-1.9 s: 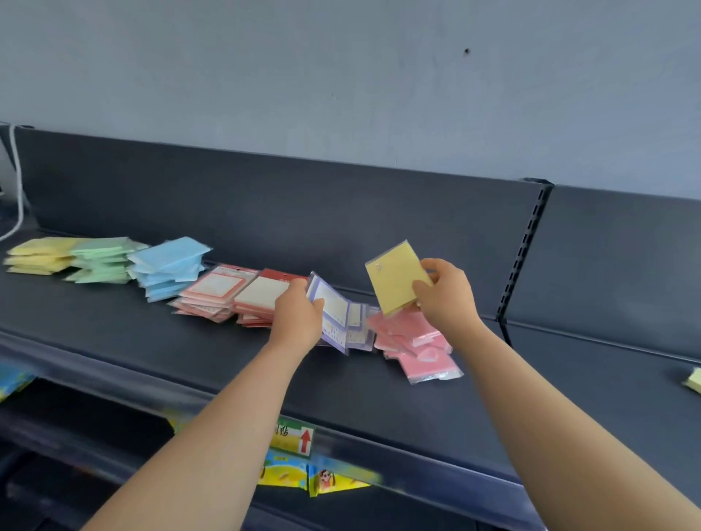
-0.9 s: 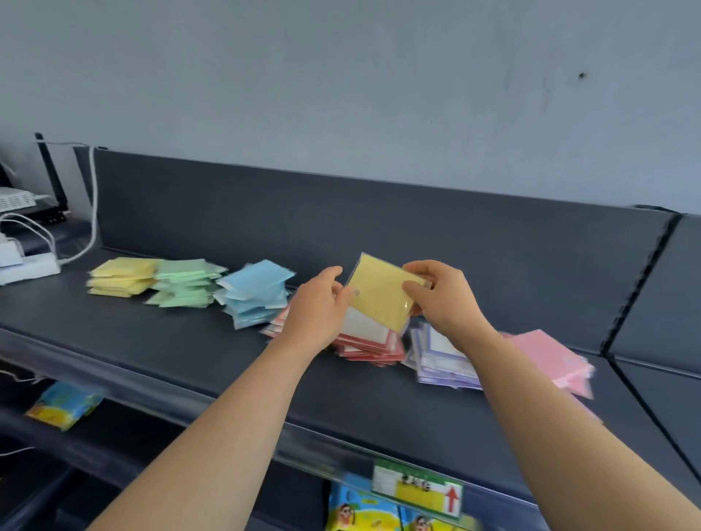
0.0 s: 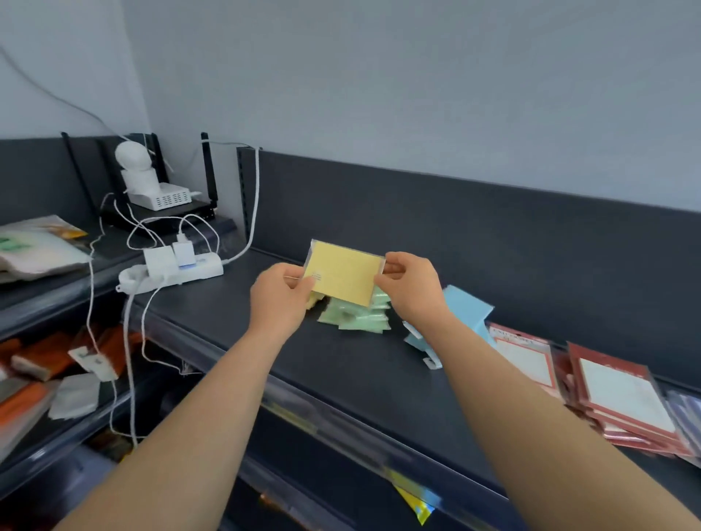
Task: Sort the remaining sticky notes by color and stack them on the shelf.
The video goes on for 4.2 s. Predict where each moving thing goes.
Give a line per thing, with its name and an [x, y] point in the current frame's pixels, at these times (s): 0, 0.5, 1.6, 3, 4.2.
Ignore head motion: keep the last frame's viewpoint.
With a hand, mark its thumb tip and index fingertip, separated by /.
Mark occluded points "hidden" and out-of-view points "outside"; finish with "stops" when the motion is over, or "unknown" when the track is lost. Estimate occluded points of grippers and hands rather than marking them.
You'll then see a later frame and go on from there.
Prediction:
wide yellow sticky note pack: [344, 273] [292, 261] [290, 272] stops
left hand: [311, 276]/[308, 273] [270, 269]/[267, 265] [385, 290]/[386, 279] outside outside
right hand: [382, 280]/[385, 274] [321, 266]/[324, 260] [428, 307]/[440, 305] outside outside

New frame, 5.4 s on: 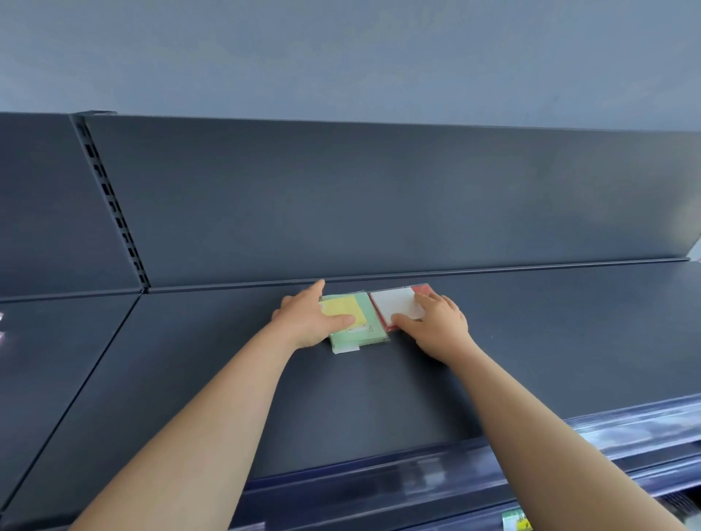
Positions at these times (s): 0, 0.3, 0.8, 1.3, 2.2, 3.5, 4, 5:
small yellow sticky note pack: [343, 312] [338, 321] [283, 320] [118, 344] outside outside outside outside
green sticky note pack: [360, 328] [355, 336] [303, 338] [158, 352] outside outside outside outside
red-bordered label pack: [400, 304] [398, 303] [367, 292] [252, 270] outside outside stops
left hand: [356, 318]/[319, 278] [361, 334]/[326, 319] [303, 329]/[268, 315] [133, 342]/[131, 336] outside outside outside outside
right hand: [393, 316]/[408, 304] [386, 316]/[422, 292] [371, 311]/[393, 287] [263, 293]/[273, 266] outside outside outside outside

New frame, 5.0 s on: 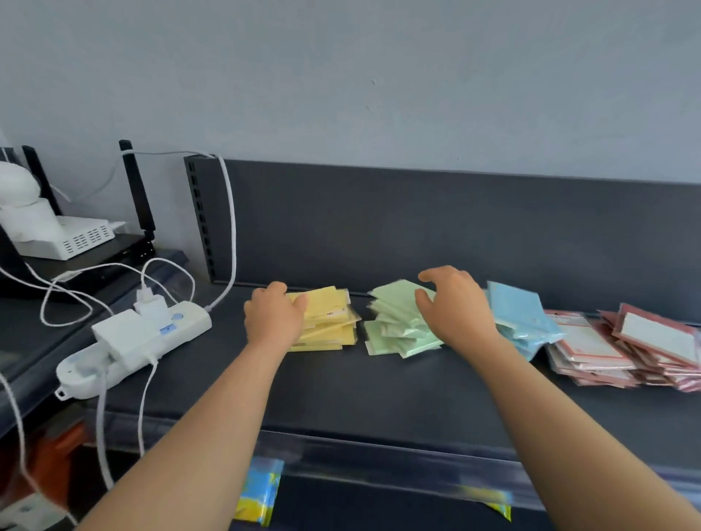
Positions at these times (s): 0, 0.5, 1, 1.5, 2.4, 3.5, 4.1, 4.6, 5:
wide yellow sticky note pack: [329, 307] [329, 307] [300, 300] [296, 329] [256, 305] [282, 307] [281, 306] [265, 295] [264, 303]
small yellow sticky note pack: [313, 300] [311, 300] [309, 317] [307, 364] [294, 385] stops
small yellow sticky note pack: hidden hidden hidden hidden hidden [315, 350] [324, 363] stops
wide yellow sticky note pack: hidden hidden hidden [291, 308] [291, 308] [291, 308] [298, 289] hidden hidden
left hand: [298, 293]/[283, 289] [287, 309]/[265, 308] [280, 322]/[287, 315] [285, 335]/[281, 336] [233, 316]/[235, 305] [268, 308]/[262, 308] [264, 308]/[263, 294] [250, 299]/[244, 291] [251, 306]/[243, 302]
right hand: [421, 288]/[419, 275] [330, 321]/[333, 304] [333, 318]/[328, 313] [323, 352]/[339, 343] [325, 325]/[327, 313] [341, 329]/[335, 333] [329, 308]/[324, 290] [346, 323]/[332, 312] [323, 325]/[335, 303]

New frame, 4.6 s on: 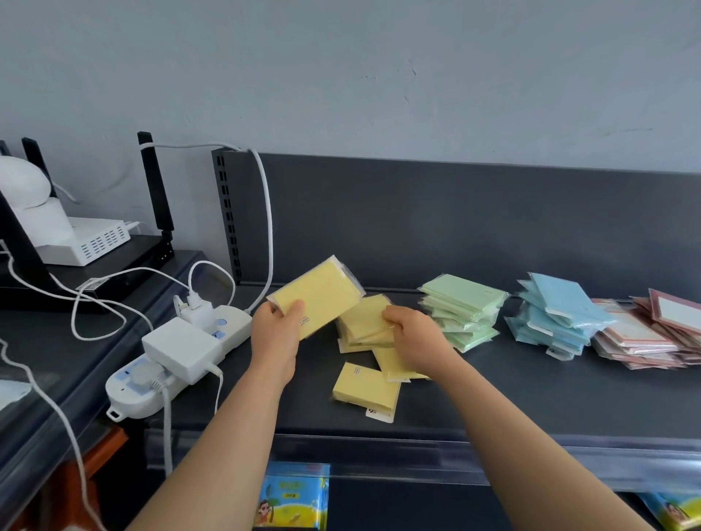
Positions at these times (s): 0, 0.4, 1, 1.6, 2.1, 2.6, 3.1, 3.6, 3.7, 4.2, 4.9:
wide yellow sticky note pack: [317, 296] [314, 304] [310, 296] [302, 293] [301, 301] [298, 299] [337, 294] [350, 264] [347, 253] [351, 252] [359, 258]
medium yellow sticky note pack: [366, 317] [362, 322] [369, 310] [362, 325] [358, 322] [372, 298] [365, 326] [360, 294] [356, 280] [351, 258] [356, 261]
left hand: [299, 301]/[292, 292] [300, 307]/[290, 304] [296, 305]/[288, 289] [287, 300]/[265, 288] [289, 307]/[269, 295] [284, 306]/[267, 292] [345, 318]/[330, 294] [337, 293]/[320, 270] [334, 280]/[317, 258] [336, 274]/[326, 257] [337, 289]/[335, 267]
right hand: [402, 321]/[382, 310] [379, 325]/[384, 300] [395, 312]/[400, 281] [388, 329]/[377, 318] [352, 336]/[386, 329] [401, 299]/[401, 309] [378, 307]/[393, 279] [386, 296]/[385, 270] [385, 287]/[380, 260] [382, 285]/[378, 256] [384, 293]/[387, 278]

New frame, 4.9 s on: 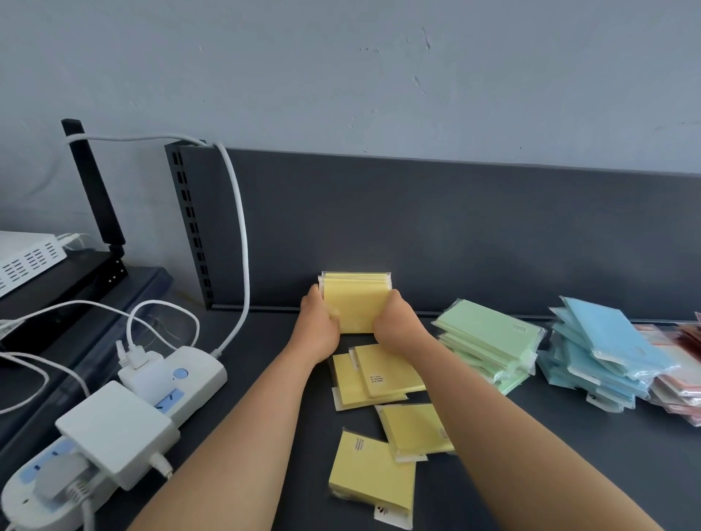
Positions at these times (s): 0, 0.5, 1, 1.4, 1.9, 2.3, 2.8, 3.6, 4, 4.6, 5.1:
small yellow sticky note pack: [416, 428] [416, 428] [416, 428] [406, 436] [401, 436] [397, 442] [406, 437] [406, 437] [406, 437] [423, 447] [428, 453]
medium yellow sticky note pack: [357, 307] [358, 317] [383, 374] stops
square yellow sticky note pack: [388, 369] [388, 369] [381, 366] [393, 383] [397, 369] [389, 364] [378, 327] [390, 349] [382, 359] [335, 334] [361, 305]
square yellow sticky note pack: [350, 383] [350, 383] [348, 380] [361, 381] [366, 378] [353, 376] [331, 348] [351, 377] [354, 379] [330, 377] [363, 345]
left hand: [330, 315]/[326, 286] [338, 305]/[310, 275] [360, 374]/[334, 349] [358, 395]/[339, 362] [361, 397]/[337, 345] [350, 383]/[327, 344] [333, 356]/[303, 324] [345, 360]/[344, 348] [347, 367]/[343, 336] [319, 363]/[305, 345] [340, 336]/[338, 314]
right hand: [386, 321]/[389, 300] [375, 329]/[382, 302] [414, 380]/[392, 383] [423, 409]/[403, 386] [425, 419]/[412, 428] [422, 420]/[385, 411] [390, 359]/[400, 350] [390, 323]/[391, 317] [394, 355]/[374, 335] [431, 484]/[411, 421] [379, 348]/[379, 330]

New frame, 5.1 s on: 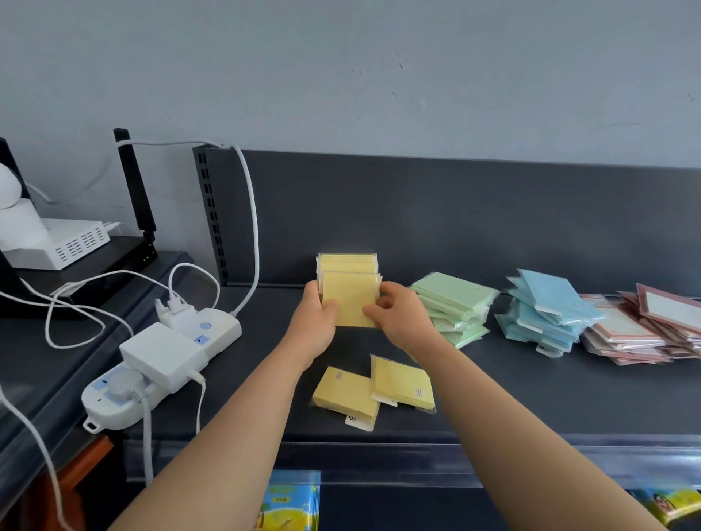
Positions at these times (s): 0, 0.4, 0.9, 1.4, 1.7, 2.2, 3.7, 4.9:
small yellow sticky note pack: [346, 394] [346, 394] [346, 394] [348, 393] [345, 381] [348, 356] [351, 306] [347, 309]
small yellow sticky note pack: [402, 383] [402, 383] [402, 383] [405, 385] [418, 371] [405, 358] [353, 289] [348, 291]
left hand: [332, 296]/[331, 281] [337, 293]/[330, 280] [339, 297]/[317, 282] [354, 412]/[348, 368] [346, 393]/[346, 355] [341, 361]/[342, 330] [333, 308]/[330, 286] [339, 323]/[332, 293]
right hand: [364, 305]/[364, 293] [373, 301]/[371, 295] [365, 312]/[373, 304] [393, 396]/[381, 359] [416, 364]/[414, 355] [411, 351]/[411, 337] [359, 305]/[368, 282] [357, 326]/[362, 298]

